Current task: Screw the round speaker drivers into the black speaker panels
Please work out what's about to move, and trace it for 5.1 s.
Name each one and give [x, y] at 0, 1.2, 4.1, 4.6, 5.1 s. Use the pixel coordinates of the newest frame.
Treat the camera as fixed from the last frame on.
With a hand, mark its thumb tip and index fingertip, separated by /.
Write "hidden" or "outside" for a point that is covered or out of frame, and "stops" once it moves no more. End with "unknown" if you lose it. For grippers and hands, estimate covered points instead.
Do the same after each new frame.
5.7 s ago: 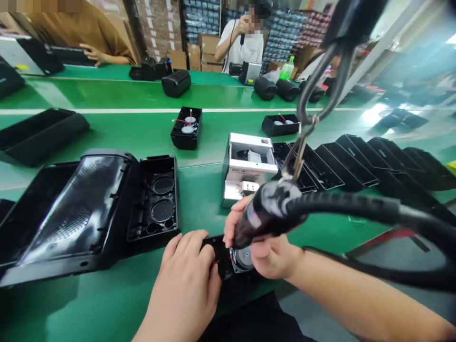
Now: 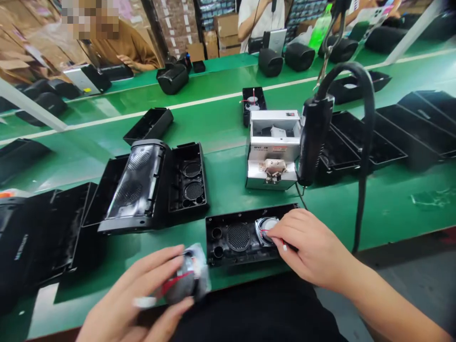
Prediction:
black electric screwdriver: [313, 138] [313, 138] [293, 179] [290, 176] [365, 87]
round speaker driver: hidden [242, 234] [252, 234] stops
right hand: [281, 240]/[271, 239] [280, 240]/[271, 238] [319, 184]/[256, 178] [301, 207]/[252, 185] unknown

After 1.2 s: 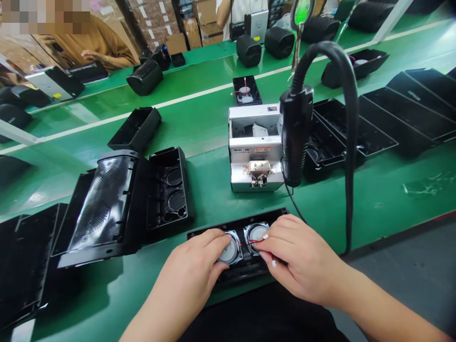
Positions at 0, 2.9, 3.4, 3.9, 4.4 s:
black electric screwdriver: [295, 135] [256, 211] [260, 198] [334, 89] [322, 85]
round speaker driver: [228, 248] [239, 247] stops
left hand: [218, 262]/[232, 243] [241, 261]/[238, 238] [239, 259]/[238, 238] [233, 257]/[235, 235] [234, 258]/[235, 234]
right hand: [265, 254]/[256, 253] [276, 241]/[220, 205] [267, 250]/[222, 206] unknown

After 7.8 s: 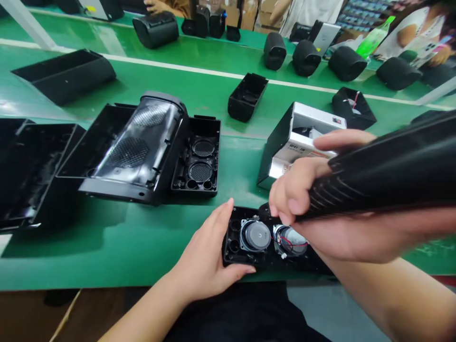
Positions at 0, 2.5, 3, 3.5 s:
left hand: [249, 268]/[232, 202] [254, 273]/[233, 200] [254, 276]/[234, 200] [248, 273]/[233, 199]

